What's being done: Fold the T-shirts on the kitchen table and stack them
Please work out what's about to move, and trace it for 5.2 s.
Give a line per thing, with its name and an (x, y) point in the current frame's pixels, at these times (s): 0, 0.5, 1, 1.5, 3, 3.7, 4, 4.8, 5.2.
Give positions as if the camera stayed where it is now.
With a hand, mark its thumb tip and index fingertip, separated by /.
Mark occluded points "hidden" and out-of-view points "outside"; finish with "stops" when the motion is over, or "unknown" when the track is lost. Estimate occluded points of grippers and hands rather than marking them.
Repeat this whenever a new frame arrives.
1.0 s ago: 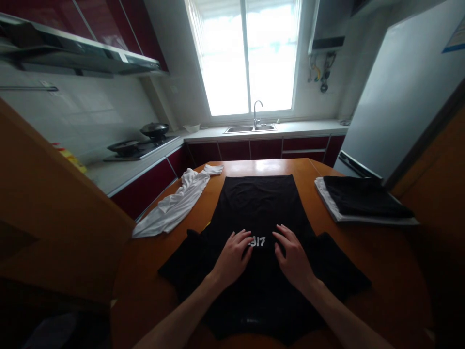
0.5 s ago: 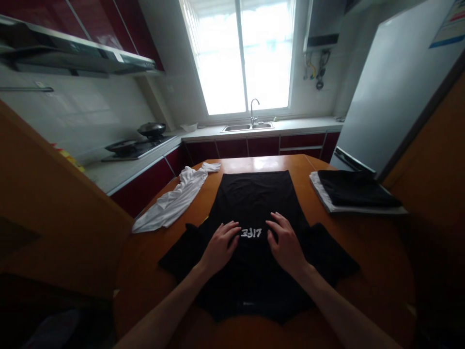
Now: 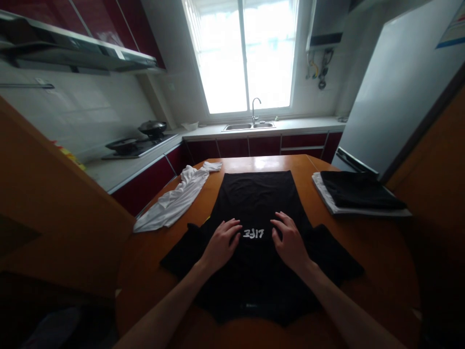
black T-shirt with white lettering and yellow print: (256, 237) (256, 237) (256, 237) (256, 237) (266, 231) (262, 236) stops
left hand: (238, 234)/(244, 229) (250, 248)/(250, 229) (254, 252)/(254, 233) (243, 243)/(244, 227) (185, 247)/(180, 246) (194, 238)/(194, 228) (204, 235)/(205, 214) (215, 227)/(221, 219) (225, 235)/(227, 220)
right hand: (275, 229)/(268, 221) (262, 247)/(260, 229) (262, 248)/(260, 230) (264, 247)/(263, 231) (231, 217)/(214, 232) (227, 219)/(213, 229) (217, 229)/(211, 233) (226, 236)/(223, 229) (224, 248)/(225, 225)

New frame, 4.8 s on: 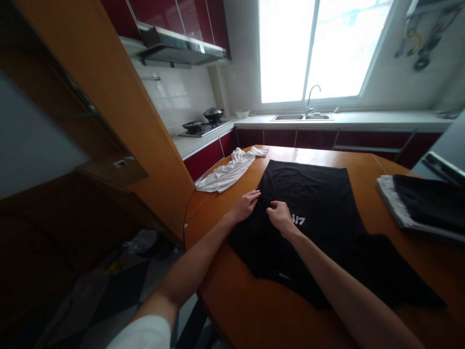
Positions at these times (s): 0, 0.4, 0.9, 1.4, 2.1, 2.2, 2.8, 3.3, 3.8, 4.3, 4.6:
left hand: (258, 200)/(263, 195) (265, 209)/(268, 198) (254, 193)/(258, 187) (256, 196)/(258, 188) (254, 204)/(258, 197) (253, 209)/(258, 201) (254, 217)/(258, 204) (282, 214)/(277, 200) (280, 213)/(278, 200) (280, 212)/(282, 200) (280, 213)/(282, 201)
right hand: (267, 210)/(264, 204) (263, 219)/(266, 201) (269, 212)/(266, 209) unknown

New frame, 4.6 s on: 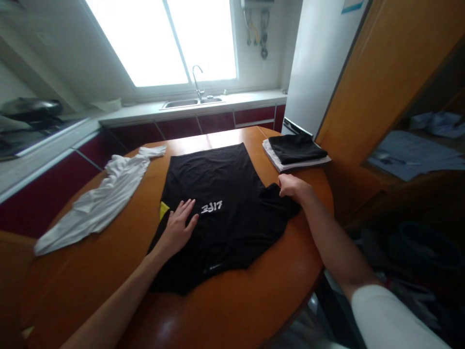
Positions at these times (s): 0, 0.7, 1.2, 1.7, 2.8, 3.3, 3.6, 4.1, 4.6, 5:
black T-shirt with white lettering and yellow print: (215, 207) (214, 208) (213, 209) (213, 207) (211, 206) (211, 206) (211, 206) (210, 198) (215, 215) (209, 208)
left hand: (196, 214)/(196, 200) (196, 214)/(197, 201) (192, 213)/(194, 206) (199, 214)/(202, 205) (246, 232)/(252, 223) (267, 235)/(266, 212) (241, 195)/(243, 189) (236, 190)/(235, 190) (236, 195)/(234, 185) (249, 205)/(250, 189)
right hand: (282, 198)/(279, 190) (284, 197)/(285, 196) (265, 191)/(264, 187) (232, 198)/(231, 192) (244, 188)/(243, 178) (260, 175)/(256, 170) (253, 183)/(251, 175) (256, 178)/(251, 174) (253, 184)/(251, 176) (253, 183)/(250, 176)

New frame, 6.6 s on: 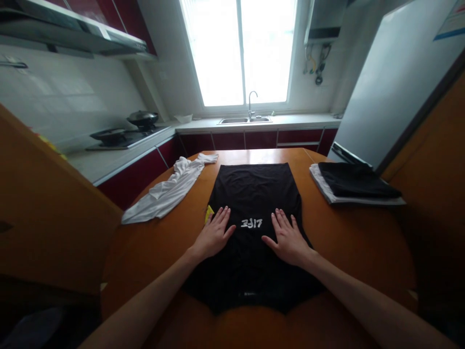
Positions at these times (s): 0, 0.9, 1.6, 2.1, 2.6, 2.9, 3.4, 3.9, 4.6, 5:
left hand: (235, 226)/(231, 210) (235, 226)/(232, 210) (234, 225)/(232, 208) (236, 227)/(234, 209) (238, 229)/(235, 211) (238, 228)/(235, 210) (237, 227)/(231, 209) (237, 227)/(232, 210) (226, 217)/(218, 206) (227, 217)/(221, 204)
right hand: (262, 236)/(272, 214) (262, 234)/(273, 214) (263, 231)/(273, 212) (264, 228)/(275, 210) (265, 228)/(275, 210) (265, 227)/(275, 210) (268, 224)/(279, 208) (268, 225)/(278, 209) (284, 212)/(296, 203) (285, 210)/(291, 199)

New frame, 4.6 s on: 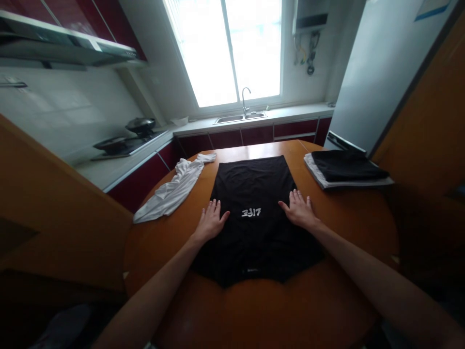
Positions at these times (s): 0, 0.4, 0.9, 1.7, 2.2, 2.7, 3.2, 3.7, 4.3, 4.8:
black T-shirt with white lettering and yellow print: (253, 212) (253, 212) (253, 212) (253, 215) (256, 224) (257, 230) (255, 214) (254, 201) (253, 197) (253, 197)
left hand: (227, 210)/(219, 201) (228, 209)/(222, 198) (208, 275)/(216, 267) (200, 275)/(207, 277) (198, 296)/(203, 301) (188, 309)/(200, 307) (193, 243)/(197, 244) (211, 205)/(212, 207) (214, 199)/(215, 199) (213, 196)/(215, 195)
right hand: (280, 200)/(292, 192) (281, 198)/(286, 188) (295, 254)/(289, 253) (308, 265)/(305, 275) (322, 282)/(320, 292) (334, 286)/(326, 286) (313, 218)/(308, 220) (289, 191)/(290, 194) (285, 185)/(285, 187) (287, 184)/(287, 186)

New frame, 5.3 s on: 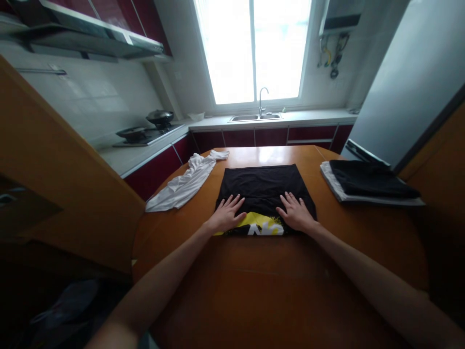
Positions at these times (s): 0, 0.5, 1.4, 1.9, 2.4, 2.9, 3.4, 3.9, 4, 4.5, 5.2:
left hand: (246, 213)/(245, 198) (247, 204)/(244, 196) (253, 210)/(249, 197) (249, 204)/(246, 195) (247, 205)/(243, 196) (245, 204)/(243, 195) (250, 208)/(248, 197) (259, 217)/(259, 202) (261, 220)/(263, 204) (261, 223)/(262, 204) (229, 202)/(233, 194)
right hand: (277, 208)/(280, 196) (277, 204)/(282, 193) (275, 205)/(281, 193) (280, 200)/(285, 189) (284, 201)/(291, 192) (285, 199)/(290, 188) (276, 206)/(279, 195) (267, 214)/(271, 198) (267, 213)/(269, 197) (267, 215)/(269, 200) (306, 188)/(301, 184)

